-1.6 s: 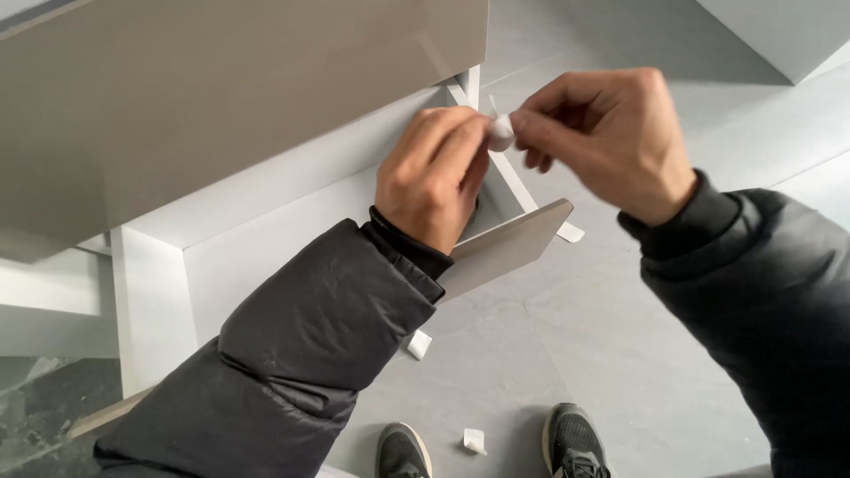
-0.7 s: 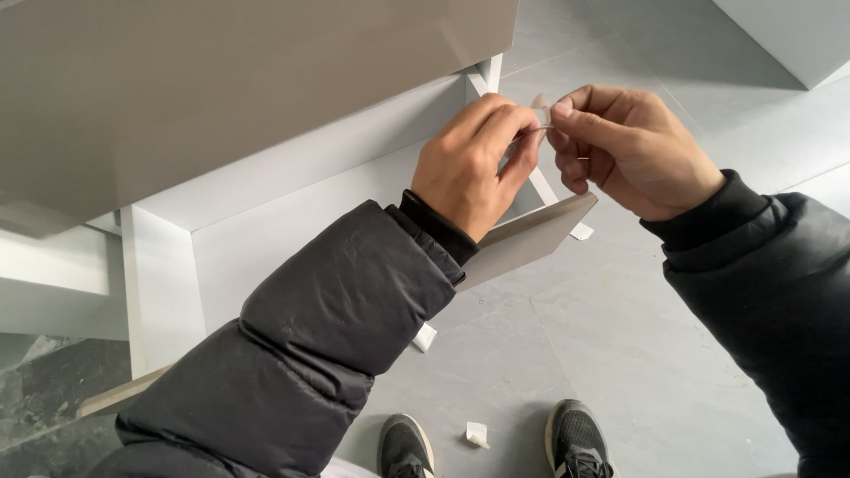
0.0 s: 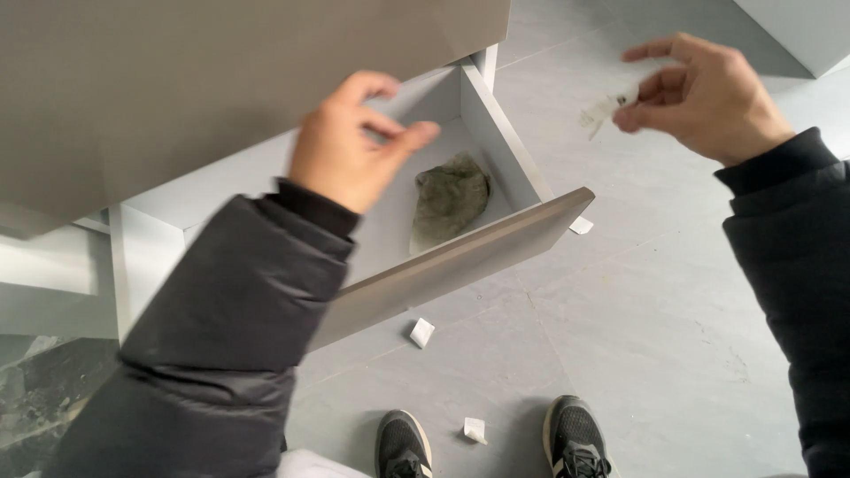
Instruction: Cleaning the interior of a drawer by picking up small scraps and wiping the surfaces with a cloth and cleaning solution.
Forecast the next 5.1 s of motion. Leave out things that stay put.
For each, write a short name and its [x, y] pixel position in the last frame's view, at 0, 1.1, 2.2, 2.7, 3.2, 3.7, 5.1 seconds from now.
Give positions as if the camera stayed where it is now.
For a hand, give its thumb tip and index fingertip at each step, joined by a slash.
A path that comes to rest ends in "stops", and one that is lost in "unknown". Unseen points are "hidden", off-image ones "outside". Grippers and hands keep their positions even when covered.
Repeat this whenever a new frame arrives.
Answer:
curled white tape scrap: [604, 112] [662, 193] hidden hidden hidden hidden hidden
gray-green cleaning cloth: [449, 200] [449, 200] [450, 94] [493, 107] [378, 88] [74, 195] outside
left hand: [435, 128]/[398, 98] [322, 141]/[302, 131] [386, 331]/[372, 265] [390, 330]/[369, 269] [305, 231]/[266, 159] [249, 172]/[252, 177] [305, 167]/[268, 130]
right hand: [625, 123]/[625, 67] [638, 186]/[649, 174] [541, 100]/[546, 81] [561, 93]/[568, 108] [502, 134]/[514, 94] [343, 200]/[336, 170] [313, 125]/[303, 167]

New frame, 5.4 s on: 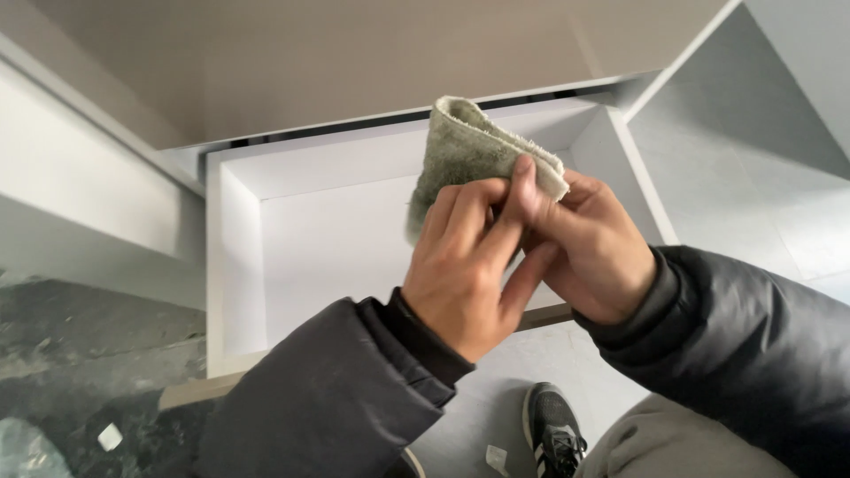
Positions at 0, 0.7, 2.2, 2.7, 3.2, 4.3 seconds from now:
gray-green cleaning cloth: [478, 159] [783, 86] [687, 230] [690, 253] [709, 262] [756, 85]
left hand: [545, 239]/[529, 167] [498, 300]/[485, 274] [499, 310]/[505, 288] [497, 303]/[495, 283] [501, 305]/[495, 288] [511, 301]/[492, 298]
right hand: [520, 180]/[497, 196] [773, 98]/[793, 76] [719, 237]/[691, 217] [732, 246]/[691, 238] [729, 287]/[734, 255] [760, 127]/[763, 79]

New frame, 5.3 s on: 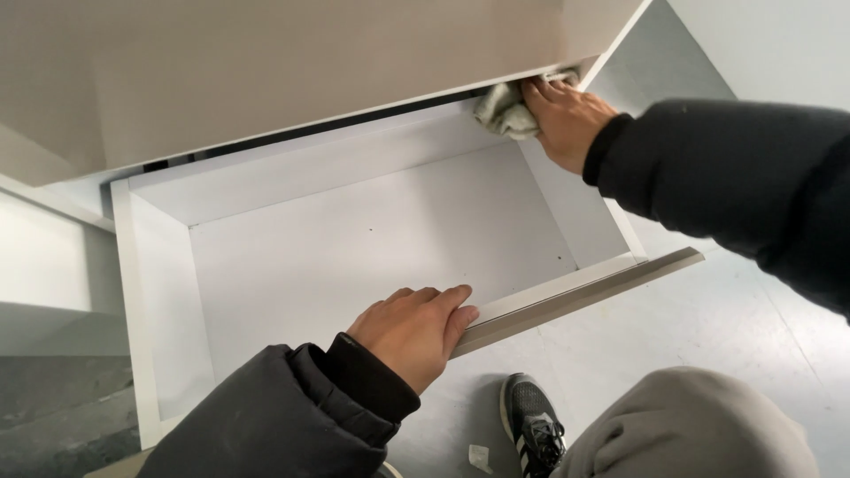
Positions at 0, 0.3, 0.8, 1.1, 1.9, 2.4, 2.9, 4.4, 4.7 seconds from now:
gray-green cleaning cloth: [513, 108] [572, 145] [564, 139] [542, 115] [533, 114] [523, 108] [522, 113] [495, 112] [378, 148]
left hand: [472, 311]/[467, 295] [476, 308]/[467, 306] [477, 312]/[475, 298] [478, 308]/[476, 294] [476, 312]/[478, 296] [471, 312]/[479, 297] [469, 311]/[479, 298] outside [499, 371]/[470, 282]
right hand: [533, 122]/[522, 92] [580, 167]/[583, 148] [584, 168]/[575, 114] [559, 134]/[540, 83] [552, 121]/[540, 81] [529, 104]/[527, 101] [538, 110]/[522, 91] [507, 119]/[487, 89] [405, 164]/[366, 123]

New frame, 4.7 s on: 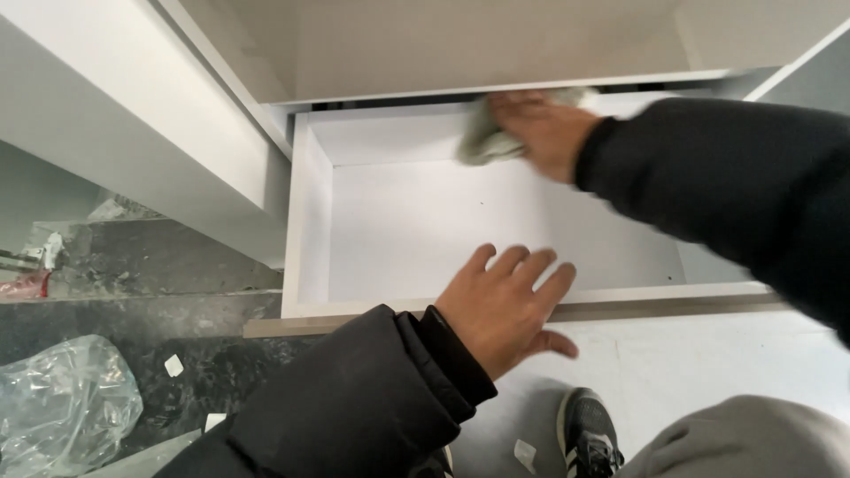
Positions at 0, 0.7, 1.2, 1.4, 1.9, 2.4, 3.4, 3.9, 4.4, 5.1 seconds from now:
gray-green cleaning cloth: [498, 130] [651, 153] outside [802, 324] [816, 310] [826, 308] outside [701, 156] [468, 131] [536, 129]
left hand: [577, 353]/[568, 263] [540, 381]/[556, 284] [605, 347]/[614, 267] [710, 338]/[711, 275] [752, 307]/[756, 283] [779, 306]/[753, 287] [644, 344]/[617, 294] [541, 372]/[542, 290] [543, 374]/[543, 290] [540, 391]/[549, 292]
right hand: [519, 150]/[493, 104] [664, 182]/[626, 150] outside outside [796, 318]/[788, 294] [802, 315]/[795, 298] outside [754, 117]/[756, 117] [499, 99]/[511, 89] [553, 102]/[569, 93]

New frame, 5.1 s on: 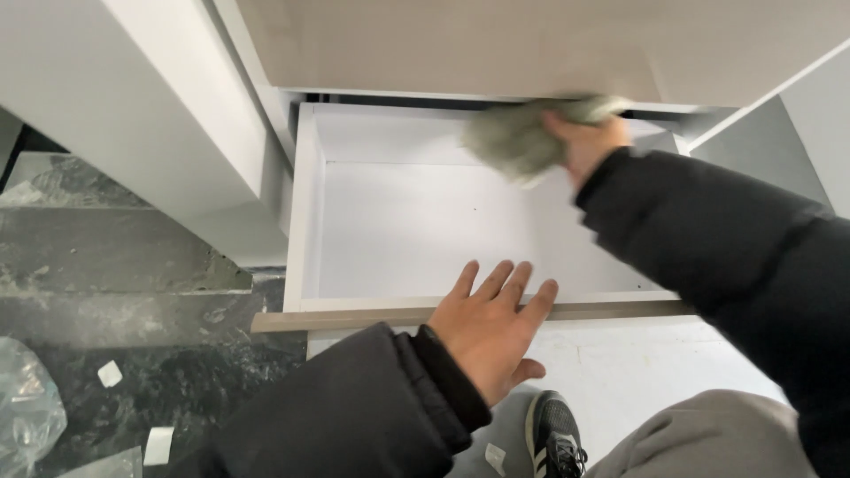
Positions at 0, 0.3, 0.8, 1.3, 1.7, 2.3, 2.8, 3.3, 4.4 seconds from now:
gray-green cleaning cloth: [529, 135] [556, 152] [335, 401] [319, 411] [330, 395] [320, 406] [328, 404] [317, 427] [558, 187]
green plastic bottle: hidden outside outside [244, 473] [283, 464] [308, 461] [315, 459] [258, 471] outside
left hand: [540, 375]/[551, 281] [89, 421]/[43, 376] [231, 477]/outside [234, 461]/[229, 459] [289, 449]/[276, 452] [316, 433]/[301, 458] [321, 430]/[309, 458] [242, 468]/[239, 464] [149, 474]/[137, 453]
right hand: [548, 111]/[560, 105] [588, 150]/[575, 139] [341, 400]/[327, 394] [320, 381]/[318, 381] [325, 396]/[323, 381] [318, 421]/[313, 417] [330, 418]/[324, 411] [314, 393]/[296, 404] [596, 130]/[533, 121]

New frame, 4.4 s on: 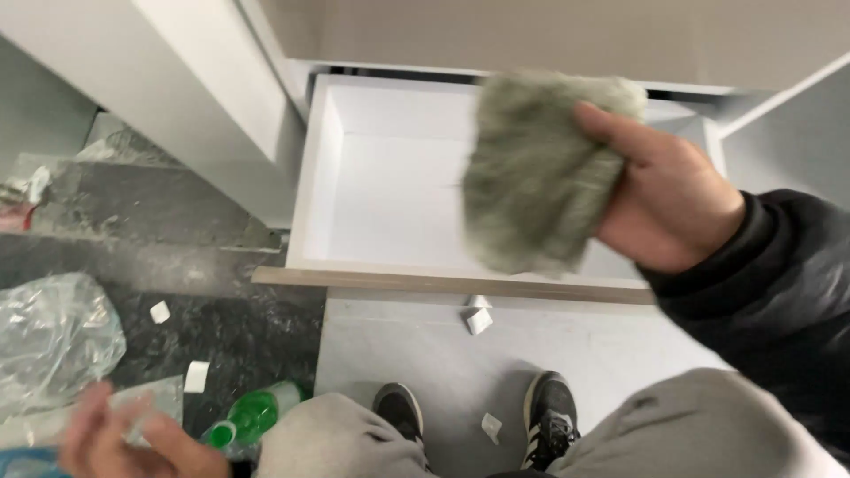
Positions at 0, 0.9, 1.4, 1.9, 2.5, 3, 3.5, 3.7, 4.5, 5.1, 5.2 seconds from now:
gray-green cleaning cloth: [542, 173] [584, 169] [553, 183] [665, 165] [660, 147] [656, 136] [579, 135] [676, 126] [628, 123] [642, 123] [619, 127]
left hand: [145, 391]/[143, 375] [556, 150]/[559, 132] [553, 145]/[548, 137] [488, 180]/[493, 170] [510, 241]/[499, 227] [518, 257]/[496, 240] stops
right hand: [580, 116]/[525, 104] [630, 155]/[609, 147] [573, 155]/[552, 146] [659, 151]/[672, 127] [721, 96]/[705, 118] [701, 92]/[690, 102] [656, 94]/[653, 105] [721, 91]/[726, 105] [665, 85]/[663, 104] [701, 90]/[704, 110] [690, 89]/[698, 112]

